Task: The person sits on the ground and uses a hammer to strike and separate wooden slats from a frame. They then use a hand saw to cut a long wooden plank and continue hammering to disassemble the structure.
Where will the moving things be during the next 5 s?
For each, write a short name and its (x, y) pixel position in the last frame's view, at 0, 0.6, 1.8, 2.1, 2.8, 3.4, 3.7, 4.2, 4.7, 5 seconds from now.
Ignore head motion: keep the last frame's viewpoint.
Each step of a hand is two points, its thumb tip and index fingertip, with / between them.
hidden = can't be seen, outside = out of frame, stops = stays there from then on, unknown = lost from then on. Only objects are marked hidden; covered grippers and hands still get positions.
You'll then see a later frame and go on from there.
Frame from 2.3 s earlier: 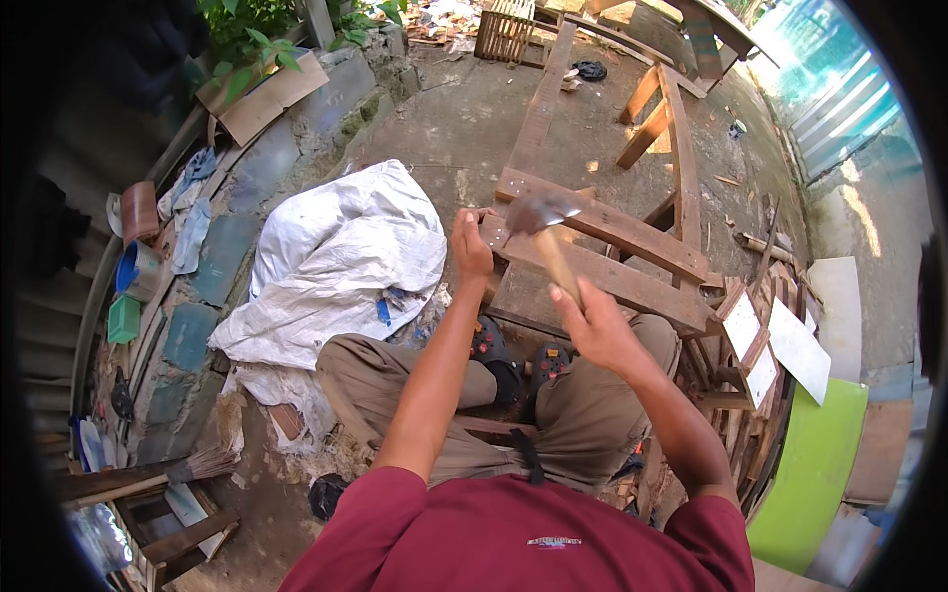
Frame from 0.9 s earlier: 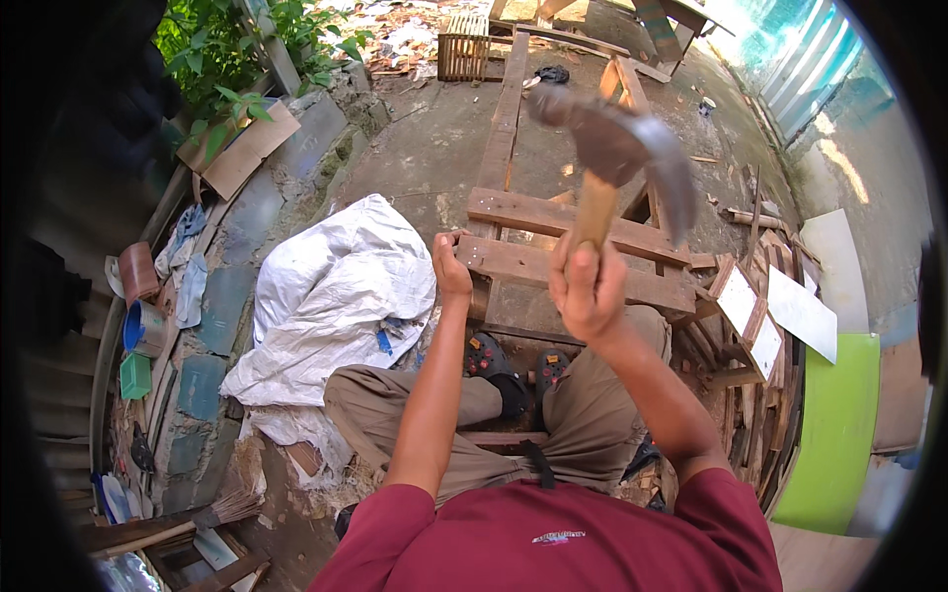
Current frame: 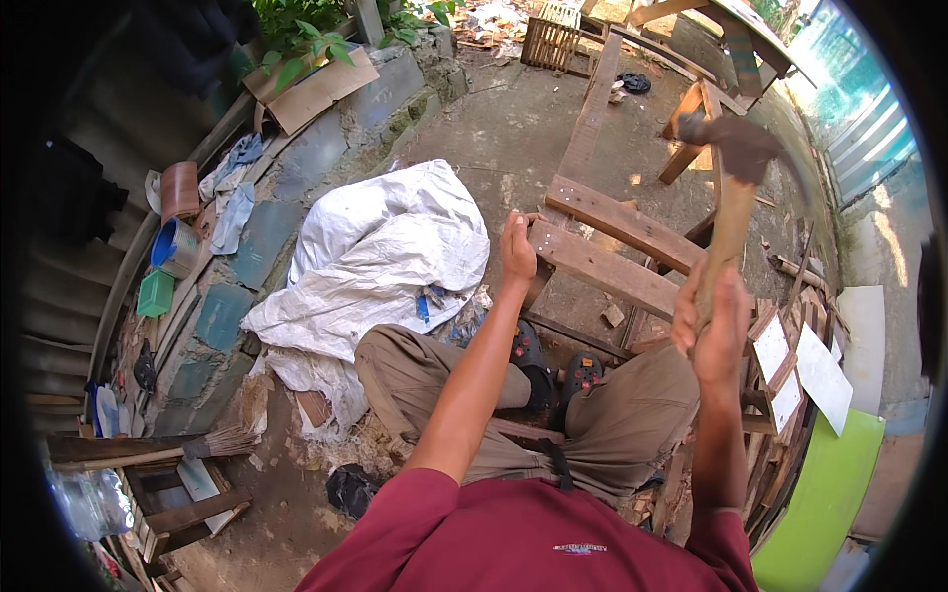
claw hammer with wooden handle: (733, 207) (823, 210) (597, 278) (668, 282) (683, 328) (795, 353) (769, 332) (766, 319) (768, 321) (763, 307)
left hand: (519, 215)/(537, 220) (523, 220)/(540, 221) (502, 222)/(527, 209) (522, 201)/(536, 196) (611, 242)/(589, 246) (699, 289)/(661, 281) (713, 295)/(673, 292) (714, 294)/(673, 293) (715, 297)/(676, 294) (699, 288)/(667, 284)
right hand: (723, 267)/(685, 290) (775, 260)/(725, 264) (603, 307)/(606, 324) (652, 316)/(646, 341) (656, 357)/(644, 371) (769, 361)/(756, 371) (748, 332)/(742, 342) (744, 322)/(742, 334) stops

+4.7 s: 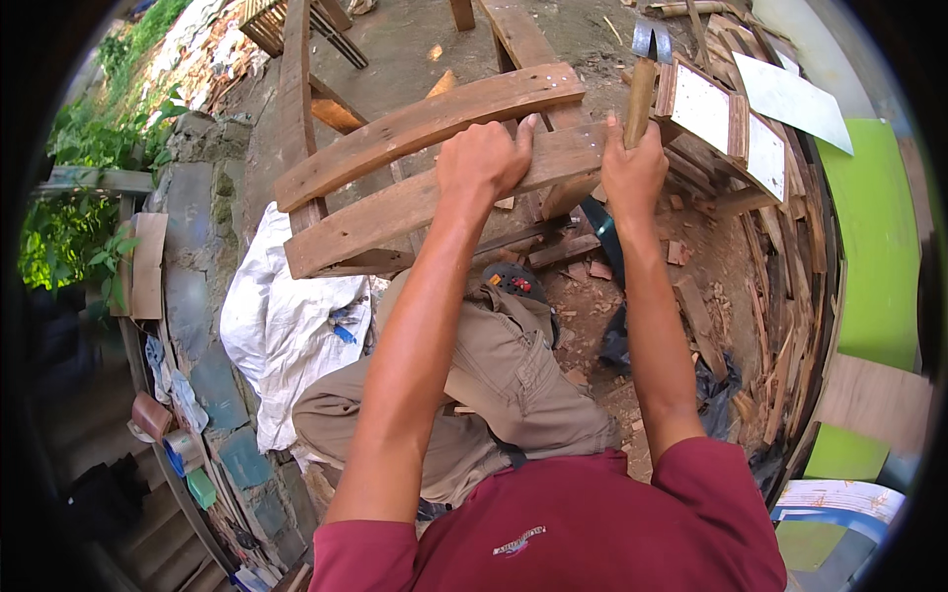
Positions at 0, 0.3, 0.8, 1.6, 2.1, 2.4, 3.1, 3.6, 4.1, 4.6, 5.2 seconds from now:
claw hammer with wooden handle: (643, 89) (622, 77) (623, 92) (630, 89) (615, 84) (617, 82) (607, 82) (599, 90) (619, 104) (606, 268) (581, 320)
left hand: (536, 121)/(495, 155) (502, 132)/(476, 153) (460, 148)/(432, 181) (463, 145)/(432, 179) (463, 160)/(430, 164) (465, 158)/(433, 164) (455, 160)/(424, 170) (442, 166)/(414, 177) (436, 172)/(412, 175) (427, 167)/(405, 170) (409, 171)/(392, 171)
right hand: (609, 117)/(627, 133) (604, 110)/(626, 125) (605, 118)/(627, 123) (607, 116)/(635, 121) (612, 113)/(640, 83) (611, 111)/(635, 113) (609, 119)/(629, 124) (601, 125)/(620, 130) (605, 137)/(623, 142) (597, 286)/(608, 294) (610, 136)/(635, 127)

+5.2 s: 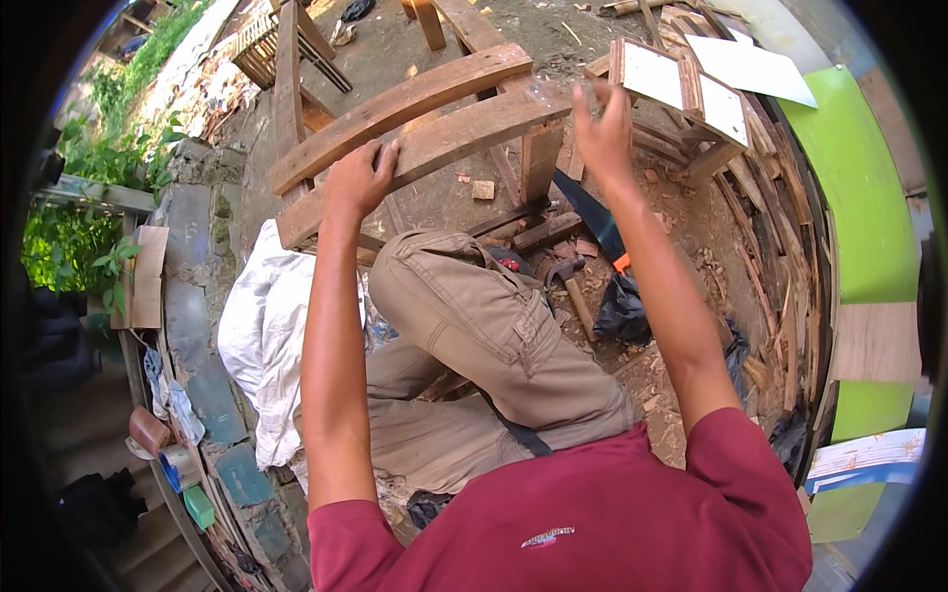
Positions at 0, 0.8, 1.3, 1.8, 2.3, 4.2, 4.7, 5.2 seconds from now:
short weathered wooden plank: (702, 293) (702, 293) (702, 293) (702, 293) (702, 293) (695, 270) (721, 118) (634, 104)
left hand: (394, 146)/(381, 152) (303, 165)/(283, 200) (300, 162)/(285, 198) (306, 162)/(286, 190) (450, 155)/(432, 137) (548, 236)/(546, 226) (513, 168)/(487, 110) (331, 200)/(331, 186)
right hand: (569, 96)/(593, 90) (510, 60)/(546, 66) (511, 57)/(544, 66) (520, 53)/(550, 59) (612, 239)/(623, 231) (681, 274)/(695, 255) (796, 106)/(814, 114) (726, 82)/(743, 70)

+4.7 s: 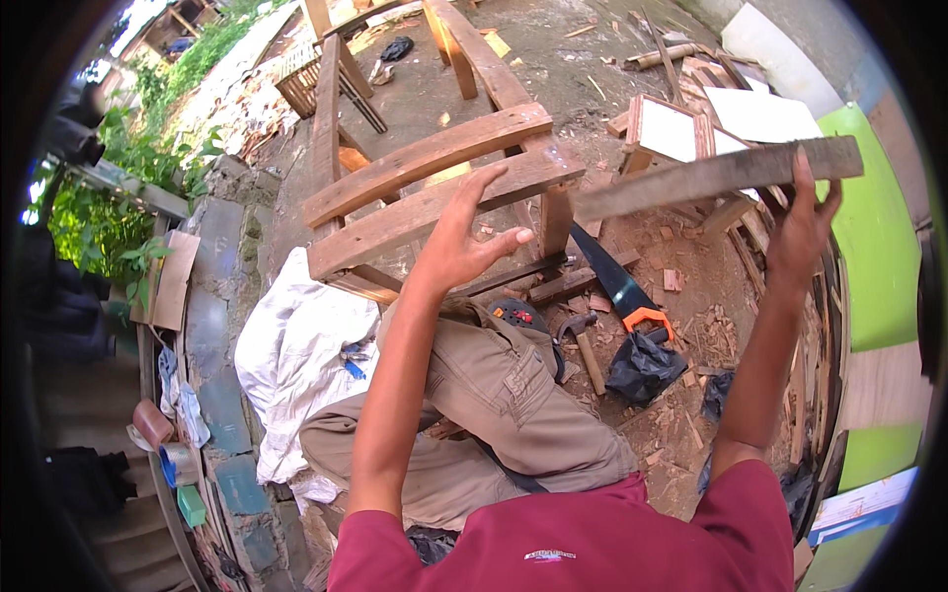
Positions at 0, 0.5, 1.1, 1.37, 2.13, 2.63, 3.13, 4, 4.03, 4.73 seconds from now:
short weathered wooden plank: (718, 175) (641, 163) (620, 263) (629, 276) stops
left hand: (524, 225)/(504, 170) (359, 240)/(359, 228) (398, 232)/(380, 208) (395, 223)/(377, 236) (379, 229)/(374, 224) (175, 99)/(218, 73) unknown
right hand: (787, 156)/(809, 160) (718, 141)/(738, 126) (612, 237)/(637, 213) (548, 136)/(559, 122) (441, 177)/(446, 157) unknown

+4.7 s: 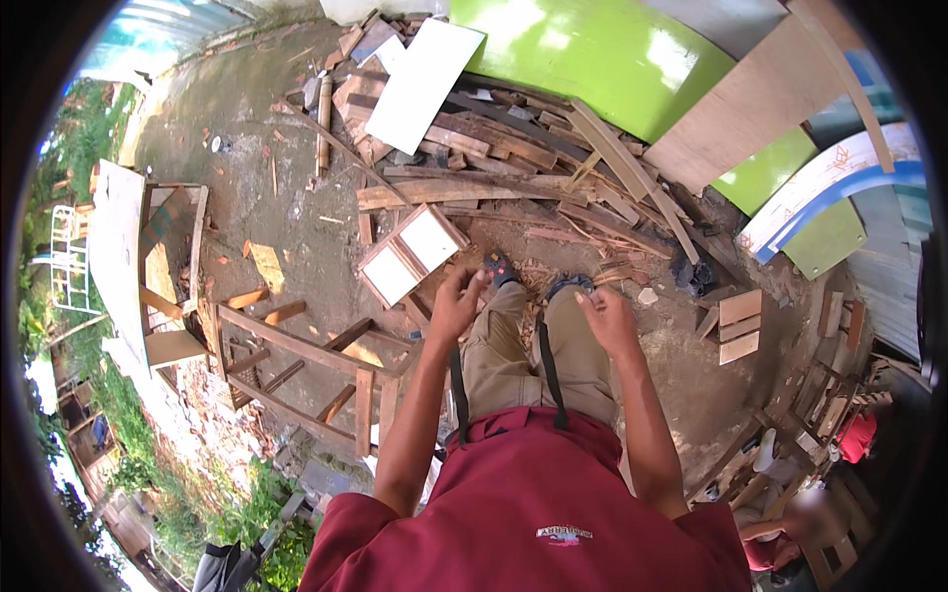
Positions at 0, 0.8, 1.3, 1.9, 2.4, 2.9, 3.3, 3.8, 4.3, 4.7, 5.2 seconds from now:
long thin dark wooden strip: (477, 176) (477, 176) (466, 180) (461, 184) (469, 195) (503, 135) (488, 137) stops
pale wooden slat: (587, 166) (587, 166) (587, 166) (587, 166) (587, 166) (587, 166) (587, 175) (514, 203) (453, 287) (435, 408) (421, 482)
left hand: (482, 275)/(484, 277) (507, 239)/(512, 241) (505, 248)/(511, 251) (504, 238)/(511, 242) (513, 242)/(519, 248) (514, 249)/(519, 255) (515, 275)/(518, 282) (477, 231)/(500, 231) (409, 333)/(423, 313) (414, 472)/(417, 453) (417, 530)/(416, 525)
right hand: (581, 295)/(591, 304) (531, 211)/(537, 198) (538, 204)/(539, 191) (531, 213)/(538, 201) (528, 218)/(533, 212) (538, 143)/(542, 127) (565, 198)/(583, 201) (554, 274)/(543, 278) (564, 208)/(567, 207) (488, 294)/(491, 288) (435, 397)/(437, 391)

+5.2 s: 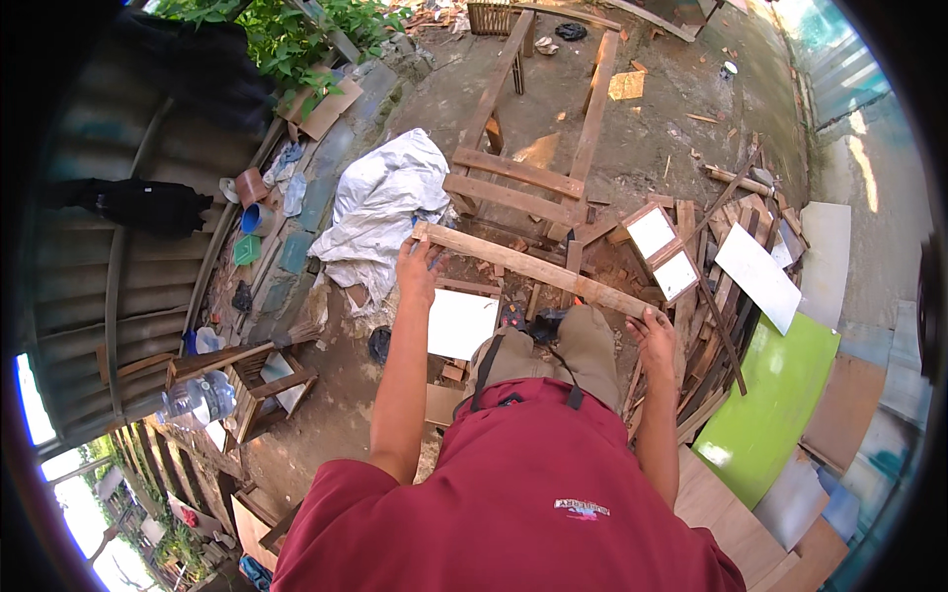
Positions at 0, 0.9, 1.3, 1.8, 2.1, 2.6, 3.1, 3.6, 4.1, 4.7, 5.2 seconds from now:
pale wooden slat: (536, 268) (519, 176) (521, 171) (521, 176) (515, 175) (515, 174) (515, 172) (516, 173) (516, 173) (513, 172) (502, 185)
left hand: (423, 237)/(421, 233) (440, 166)/(436, 167) (449, 164)/(443, 163) (446, 165)/(441, 169) (441, 164)/(433, 166) (447, 165)/(436, 166) (448, 164)/(441, 165) (445, 165)/(442, 169) (446, 162)/(444, 167) (445, 163)/(445, 171) (441, 178)/(438, 183)
right hand: (648, 308)/(644, 306) (608, 210)/(611, 215) (588, 202)/(596, 206) (590, 203)/(593, 207) (585, 204)/(586, 207) (588, 206)/(589, 210) (591, 205)/(591, 211) (591, 204)/(591, 210) (593, 207)/(593, 212) (595, 209)/(596, 215) (593, 224)/(595, 230)

